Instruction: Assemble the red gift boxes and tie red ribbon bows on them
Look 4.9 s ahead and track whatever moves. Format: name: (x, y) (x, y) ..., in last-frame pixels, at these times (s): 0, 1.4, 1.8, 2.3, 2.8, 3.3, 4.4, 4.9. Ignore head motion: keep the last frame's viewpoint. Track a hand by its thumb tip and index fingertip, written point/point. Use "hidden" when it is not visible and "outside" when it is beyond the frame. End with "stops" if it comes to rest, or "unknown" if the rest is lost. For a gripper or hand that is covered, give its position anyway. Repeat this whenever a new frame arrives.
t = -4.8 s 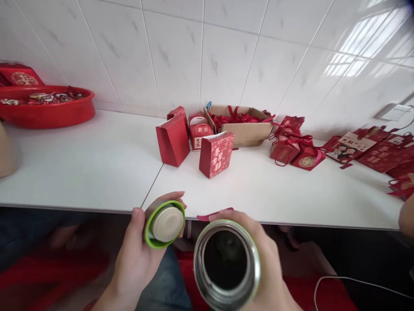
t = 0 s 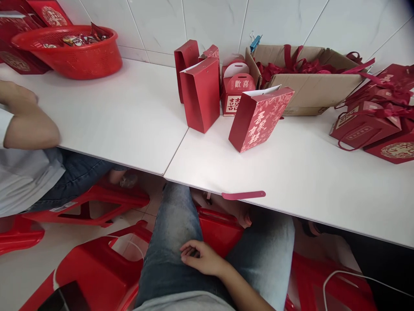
red floral gift box with gold characters: (260, 118) (260, 118) (263, 116) (268, 133) (270, 118) (274, 148) (265, 132) (265, 132)
right hand: (180, 261)/(178, 253) (281, 213)/(276, 210) (281, 125)/(278, 124) (281, 130)/(280, 122) (273, 134)/(277, 140) (334, 110)/(298, 120) (290, 74)/(287, 70) (279, 88)/(275, 84)

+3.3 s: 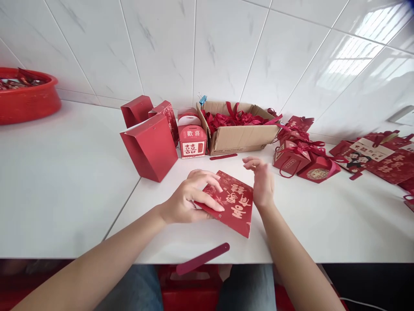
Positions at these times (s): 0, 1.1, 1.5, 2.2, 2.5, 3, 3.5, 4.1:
red floral gift box with gold characters: (230, 202) (224, 181) (224, 181) (224, 181) (224, 182) (225, 181) (225, 180) (212, 176)
red ribbon handle strap: hidden hidden hidden hidden hidden hidden (258, 89) (263, 144)
left hand: (220, 215)/(220, 214) (217, 198)/(219, 196) (217, 198)/(219, 197) (218, 197)/(219, 197) (218, 198)/(220, 197) (219, 199)/(220, 197) (219, 199)/(220, 196) (209, 177)/(205, 174)
right hand: (267, 164)/(246, 169) (235, 126)/(233, 123) (230, 136)/(226, 132) (228, 133)/(228, 134) (229, 134)/(228, 134) (230, 134)/(230, 134) (271, 93)/(267, 98) (263, 155)/(261, 158)

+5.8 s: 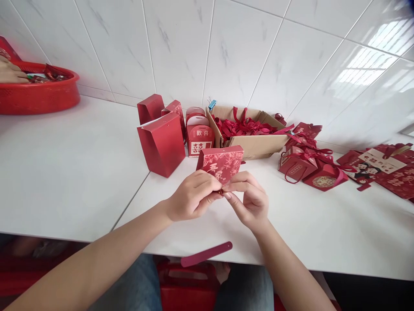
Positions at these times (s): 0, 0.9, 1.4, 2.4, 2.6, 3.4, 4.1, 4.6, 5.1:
red floral gift box with gold characters: (220, 168) (220, 169) (219, 171) (219, 169) (220, 169) (221, 169) (221, 169) (222, 176) (219, 179)
red ribbon handle strap: (221, 189) (221, 194) (223, 199) (223, 194) (222, 196) (220, 187) (227, 172) (235, 166) (227, 172)
left hand: (221, 195)/(222, 195) (223, 195)/(221, 197) (227, 203)/(219, 200) (223, 199)/(221, 196) (222, 197)/(221, 194) (223, 189)/(212, 191) (216, 189)/(223, 183) (212, 166)/(204, 154) (211, 168)/(211, 153)
right hand: (226, 194)/(223, 192) (226, 194)/(225, 195) (231, 199)/(227, 203) (232, 196)/(233, 195) (228, 203)/(227, 200) (220, 196)/(224, 191) (234, 177)/(232, 173) (248, 167)/(246, 165) (239, 173)/(237, 170)

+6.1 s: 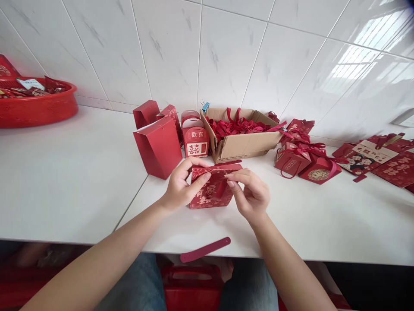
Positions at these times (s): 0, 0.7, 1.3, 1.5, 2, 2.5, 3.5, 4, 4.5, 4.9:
red floral gift box with gold characters: (212, 187) (214, 190) (214, 193) (215, 193) (215, 194) (216, 196) (212, 195) stops
red ribbon handle strap: (220, 185) (216, 187) (215, 190) (216, 190) (194, 184) (214, 170) (209, 182) (207, 180) (207, 181) (205, 185)
left hand: (210, 174)/(207, 169) (212, 178)/(209, 176) (211, 182)/(210, 178) (215, 190)/(210, 181) (208, 183)/(206, 173) (223, 165)/(218, 152) (202, 185)/(213, 175) (205, 178)/(204, 177) (210, 181)/(213, 174) (208, 183)/(210, 182)
right hand: (231, 182)/(226, 181) (223, 180)/(218, 181) (225, 181)/(226, 176) (223, 181)/(224, 178) (222, 181)/(227, 182) (220, 186)/(225, 187) stops

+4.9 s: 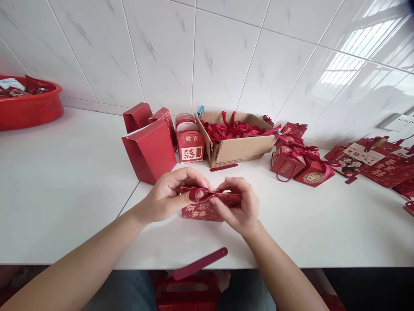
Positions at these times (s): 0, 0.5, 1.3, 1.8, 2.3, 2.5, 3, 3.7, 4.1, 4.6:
red floral gift box with gold characters: (206, 206) (204, 207) (201, 208) (204, 207) (206, 208) (205, 208) (205, 208) (216, 195) (269, 170) (270, 174)
plain red gift box: (150, 152) (150, 152) (150, 152) (150, 152) (150, 152) (150, 152) (150, 152) (150, 152) (153, 145) (178, 167)
red ribbon handle strap: (200, 195) (197, 205) (194, 209) (194, 199) (197, 196) (195, 193) (199, 187) (229, 169) (285, 150) (286, 151)
left hand: (204, 193)/(205, 192) (201, 200)/(202, 201) (205, 208)/(217, 193) (202, 196)/(202, 186) (205, 205)/(203, 191) (207, 202)/(205, 183) (207, 193)/(207, 185) (199, 184)/(195, 157) (173, 153)/(137, 131) (171, 151)/(165, 150)
right hand: (215, 197)/(221, 183) (215, 202)/(213, 197) (216, 208)/(213, 206) (210, 205)/(215, 189) (212, 204)/(210, 199) (213, 204)/(209, 201) (215, 199)/(212, 196) (231, 179)/(234, 175) (263, 164)/(287, 155) (217, 179)/(224, 162)

